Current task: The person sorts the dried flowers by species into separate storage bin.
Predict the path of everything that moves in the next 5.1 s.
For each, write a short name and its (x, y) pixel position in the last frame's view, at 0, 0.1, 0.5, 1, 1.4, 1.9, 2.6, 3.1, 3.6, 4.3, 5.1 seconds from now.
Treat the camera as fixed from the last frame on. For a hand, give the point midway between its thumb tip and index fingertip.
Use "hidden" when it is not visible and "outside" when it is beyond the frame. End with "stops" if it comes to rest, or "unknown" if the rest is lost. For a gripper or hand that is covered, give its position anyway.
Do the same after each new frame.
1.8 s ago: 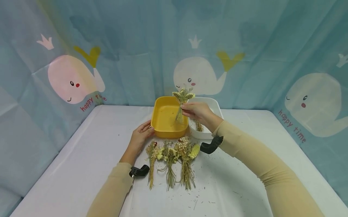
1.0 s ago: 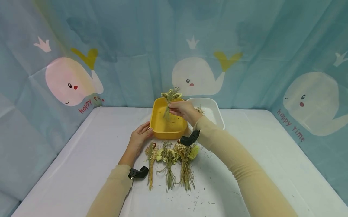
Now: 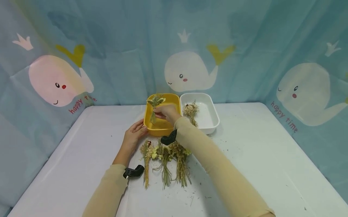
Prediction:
green dried flower bunch with cream tips: (155, 107) (155, 107) (155, 109) (156, 111) (157, 112) (158, 114) stops
right hand: (150, 110) (149, 111) (150, 113) (151, 115) (152, 117) (153, 119) (154, 119) (156, 113) (161, 112) (177, 130) (181, 147)

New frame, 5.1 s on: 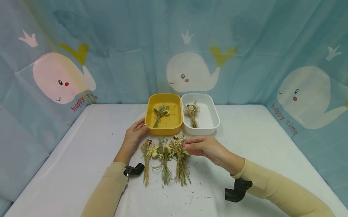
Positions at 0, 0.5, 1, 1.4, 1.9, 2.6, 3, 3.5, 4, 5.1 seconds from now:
beige dried flower bunch with red bud: (179, 151) (179, 151) (179, 151) (179, 152) (178, 153) (179, 150) (182, 147) (184, 142) (189, 134) (196, 115)
right hand: (182, 146) (181, 155) (180, 159) (179, 161) (173, 162) (175, 161) (179, 157) (182, 151) (186, 143) (195, 121)

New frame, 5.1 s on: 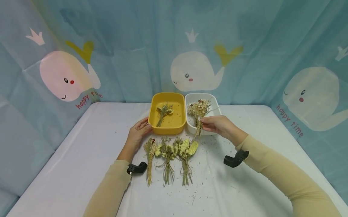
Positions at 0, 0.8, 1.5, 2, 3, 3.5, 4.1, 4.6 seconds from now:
beige dried flower bunch with red bud: (200, 115) (202, 106) (202, 109) (202, 111) (203, 111) (203, 111) (206, 113) (206, 113)
right hand: (198, 120) (199, 111) (199, 114) (198, 116) (199, 115) (200, 114) (202, 118) (202, 132)

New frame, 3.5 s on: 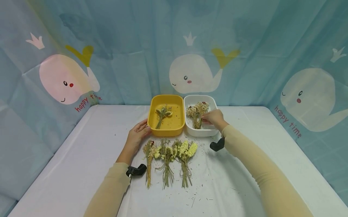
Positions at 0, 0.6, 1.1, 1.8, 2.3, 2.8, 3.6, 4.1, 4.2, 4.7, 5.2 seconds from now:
bright yellow dried flower bunch: (185, 156) (185, 156) (185, 156) (185, 156) (185, 156) (185, 156) (186, 156) (187, 155) (187, 154) (186, 152) (182, 142)
right hand: (199, 116) (201, 119) (200, 133) (198, 145) (193, 155) (187, 162) (182, 165) (183, 165) (183, 164) (183, 163) (179, 151)

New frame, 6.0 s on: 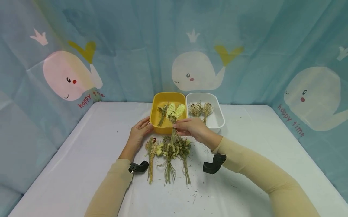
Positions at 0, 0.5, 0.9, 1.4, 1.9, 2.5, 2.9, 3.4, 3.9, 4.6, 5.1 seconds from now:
bright yellow dried flower bunch: (175, 119) (170, 109) (169, 105) (166, 104) (164, 107) (162, 110) (162, 112) stops
right hand: (171, 125) (166, 114) (164, 109) (162, 107) (159, 110) (157, 114) (156, 116) (157, 116) (162, 115) (178, 128) (183, 138)

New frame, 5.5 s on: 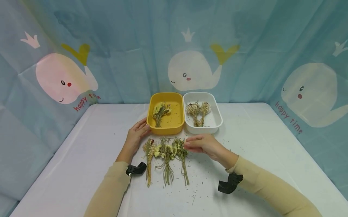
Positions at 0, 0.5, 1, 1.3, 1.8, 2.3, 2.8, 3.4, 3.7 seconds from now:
right hand: (183, 144) (185, 151) (184, 158) (183, 160) (181, 161) (178, 162) (177, 164) (173, 163) (175, 161)

